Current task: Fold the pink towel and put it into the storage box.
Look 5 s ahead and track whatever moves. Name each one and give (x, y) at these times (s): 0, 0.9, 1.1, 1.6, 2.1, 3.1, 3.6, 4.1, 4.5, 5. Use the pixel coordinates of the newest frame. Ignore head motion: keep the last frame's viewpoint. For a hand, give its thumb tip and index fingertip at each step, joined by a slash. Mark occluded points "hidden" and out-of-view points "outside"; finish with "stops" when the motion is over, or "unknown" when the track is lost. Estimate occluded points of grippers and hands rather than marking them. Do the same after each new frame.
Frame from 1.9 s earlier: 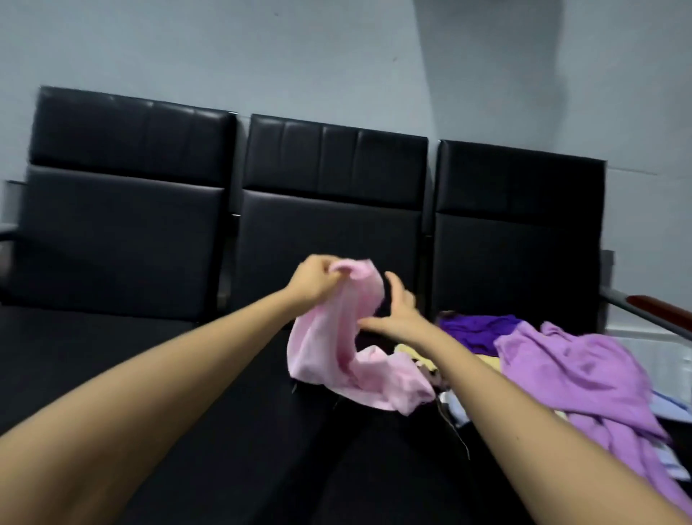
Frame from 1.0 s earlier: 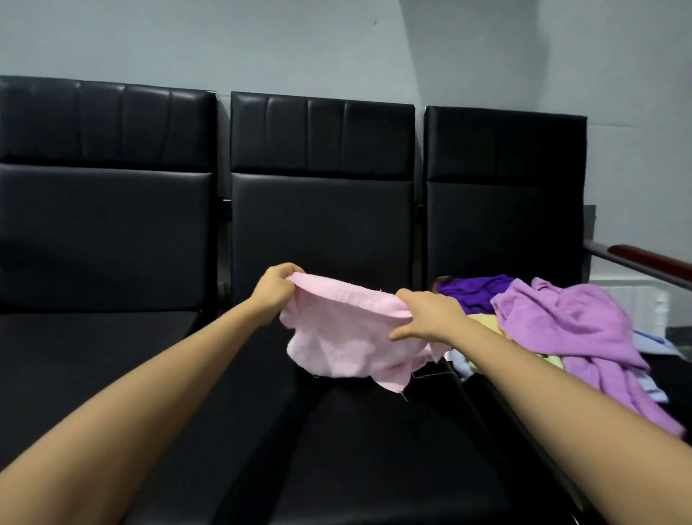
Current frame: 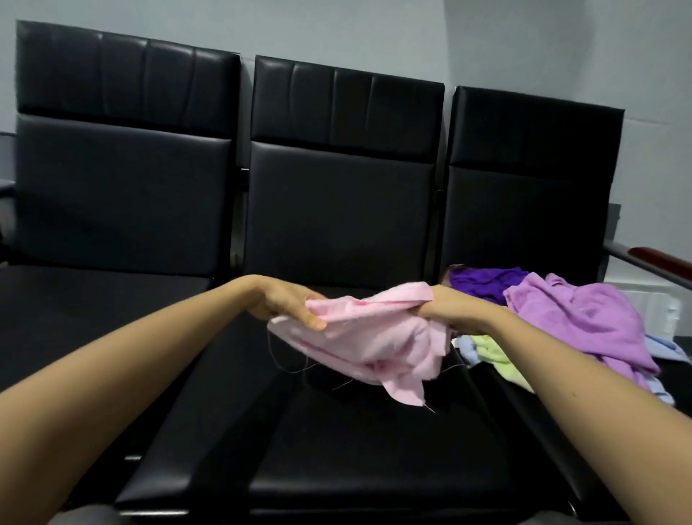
light pink towel: (373, 336) (360, 196) (358, 214) (350, 382) (333, 364) (330, 368) (345, 354) (356, 274) (349, 231) (341, 373)
left hand: (327, 342)/(333, 334) (286, 96)/(293, 93) (279, 171)/(280, 166) unknown
right hand: (409, 313)/(406, 318) (437, 124)/(423, 120) (418, 189)/(408, 187) (422, 345)/(414, 346) (386, 302)/(376, 305) (388, 306)/(388, 303) (428, 256)/(421, 260) (455, 179)/(443, 178) (453, 201)/(437, 203) (450, 335)/(447, 334)

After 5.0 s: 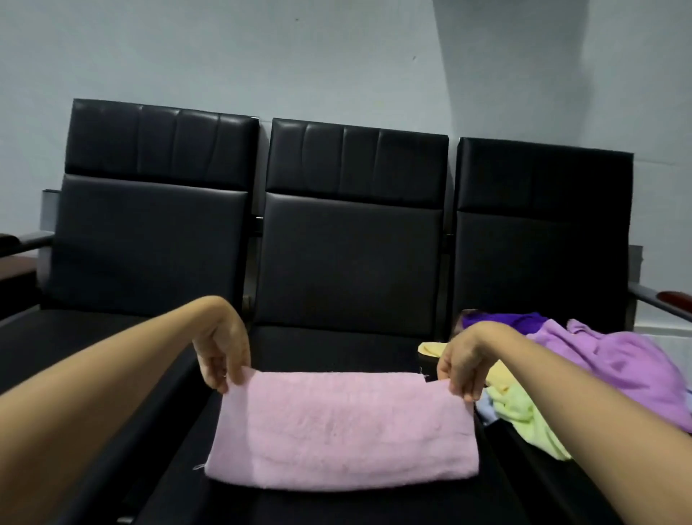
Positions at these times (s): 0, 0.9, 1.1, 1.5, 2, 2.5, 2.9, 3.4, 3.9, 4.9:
light pink towel: (344, 430) (326, 398) (340, 434) (337, 431) (339, 423) (338, 335) (337, 408) (334, 425) (338, 412) (342, 436)
right hand: (459, 390)/(455, 389) (384, 385)/(379, 365) (380, 403)/(381, 395) (378, 400)/(383, 410) (384, 366)/(388, 369) (391, 368)/(383, 361) (379, 423)/(387, 435) (375, 390)/(380, 418) (381, 395)/(383, 398) (380, 405)/(376, 400)

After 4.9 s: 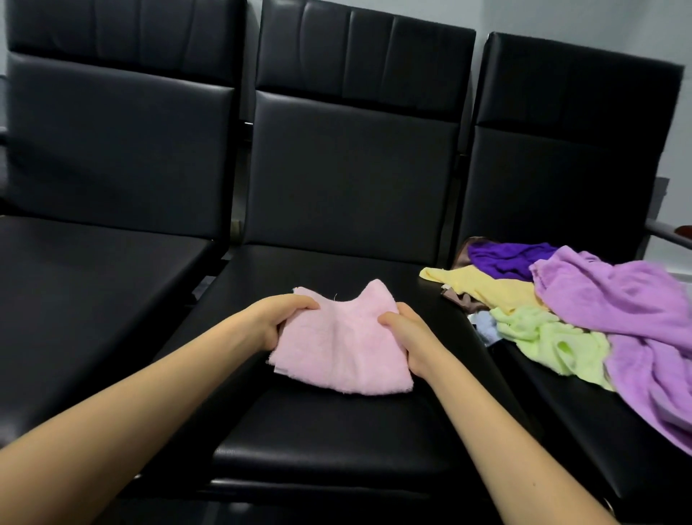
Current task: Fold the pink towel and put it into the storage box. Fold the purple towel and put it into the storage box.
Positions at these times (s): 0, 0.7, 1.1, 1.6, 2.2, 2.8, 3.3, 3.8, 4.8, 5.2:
light pink towel: (341, 344) (411, 345) outside outside outside outside hidden hidden hidden hidden
light purple towel: (613, 294) (613, 294) (613, 294) (613, 294) (613, 294) (613, 294) (610, 297) (630, 295) (554, 217) (390, 204)
left hand: (321, 313)/(321, 318) (384, 305)/(389, 288) (622, 349)/(631, 326) outside outside (681, 398)/outside (618, 329)/(603, 304) (646, 322)/(614, 291) (546, 172)/(558, 204) (383, 126)/(389, 140)
right hand: (382, 318)/(377, 314) (444, 316)/(441, 305) outside/(685, 363) outside outside outside (632, 339)/(628, 306) (668, 262)/(653, 262) (581, 176)/(566, 176) (452, 167)/(430, 181)

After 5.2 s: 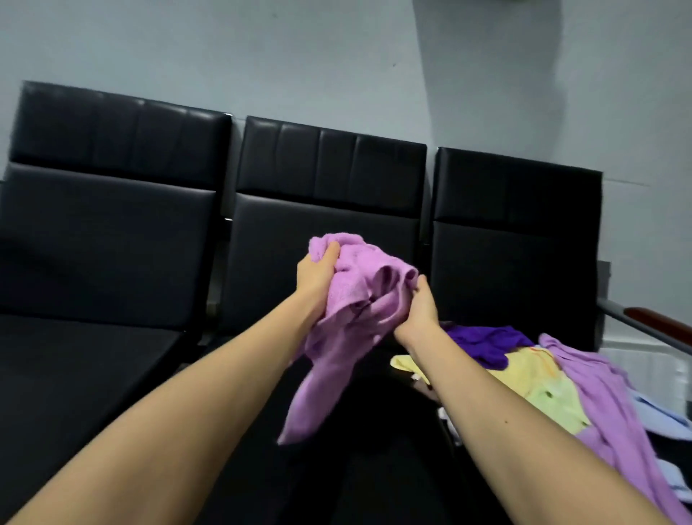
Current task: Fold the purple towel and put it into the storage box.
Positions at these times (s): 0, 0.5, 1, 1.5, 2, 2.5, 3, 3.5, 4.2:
light purple towel: (351, 308) (294, 363) (292, 375) (316, 396) (321, 403) (323, 404) (325, 423) (335, 423) (322, 369)
left hand: (339, 247)/(345, 257) (304, 418)/(298, 404) (315, 434)/(310, 412) (273, 372)/(293, 370) (262, 399)/(272, 387) (263, 426)/(255, 421) (271, 432)/(283, 413) (278, 431)/(287, 406) (278, 296)/(287, 297)
right hand: (405, 276)/(388, 286) (331, 419)/(324, 398) (327, 406)/(309, 406) (353, 367)/(344, 380) (373, 346)/(365, 354) (387, 392)/(368, 375) (383, 421)/(374, 387) (388, 405)/(396, 392) (398, 298)/(396, 300)

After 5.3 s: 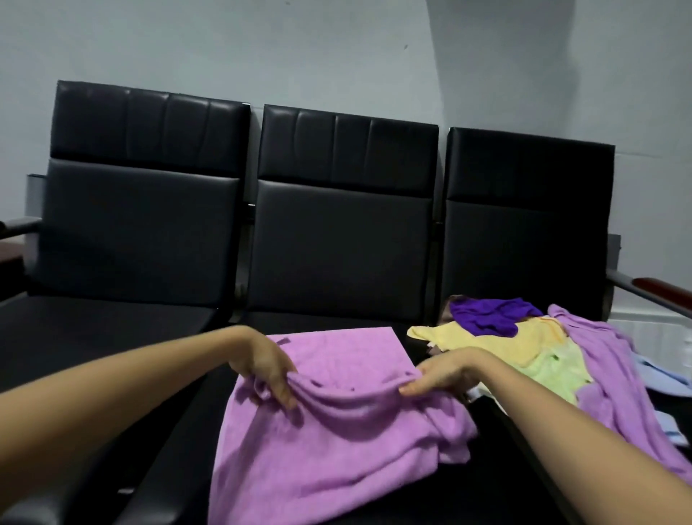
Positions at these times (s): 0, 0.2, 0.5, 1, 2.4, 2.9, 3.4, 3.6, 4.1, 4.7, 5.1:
light purple towel: (335, 428) (329, 413) (329, 404) (326, 411) (343, 445) (345, 407) (344, 256) (345, 286) (330, 402) (336, 395) (322, 410)
left hand: (289, 410)/(292, 411) (292, 359)/(290, 363) (276, 334)/(275, 338) (268, 330)/(262, 330) (271, 345)/(257, 349) (254, 319)/(260, 320) (252, 209)/(266, 204) (248, 266)/(259, 269) (236, 352)/(245, 352) (334, 376)/(333, 357) (310, 373)/(291, 358)
right hand: (401, 401)/(403, 410) (378, 358)/(383, 373) (362, 333)/(369, 351) (383, 329)/(380, 321) (406, 355)/(417, 358) (420, 305)/(410, 310) (436, 232)/(423, 230) (435, 262)/(422, 267) (421, 348)/(413, 354) (393, 361)/(388, 355) (370, 376)/(371, 385)

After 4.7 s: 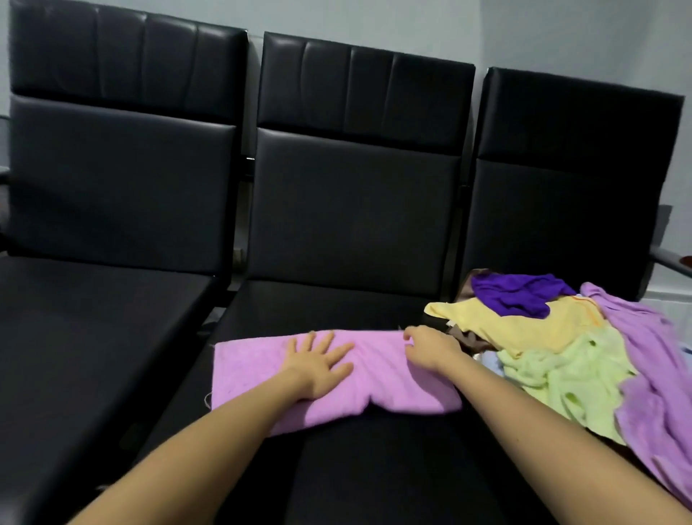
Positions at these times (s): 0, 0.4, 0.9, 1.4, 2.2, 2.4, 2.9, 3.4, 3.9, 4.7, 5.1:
light purple towel: (346, 379) (330, 395) (326, 393) (361, 247) (360, 367) (361, 368) (417, 359) (661, 455) outside outside outside
left hand: (344, 358)/(343, 336) (317, 354)/(295, 336) (304, 349)/(288, 352) (326, 218)/(324, 206) (322, 344)/(312, 349) (343, 349)/(326, 350) (405, 332)/(400, 335) (642, 408)/(653, 420) outside outside outside
right hand: (412, 344)/(405, 336) (384, 359)/(385, 369) (381, 363)/(387, 366) (411, 219)/(411, 212) (400, 353)/(404, 359) (388, 351)/(404, 358) (450, 343)/(458, 333) outside outside outside outside

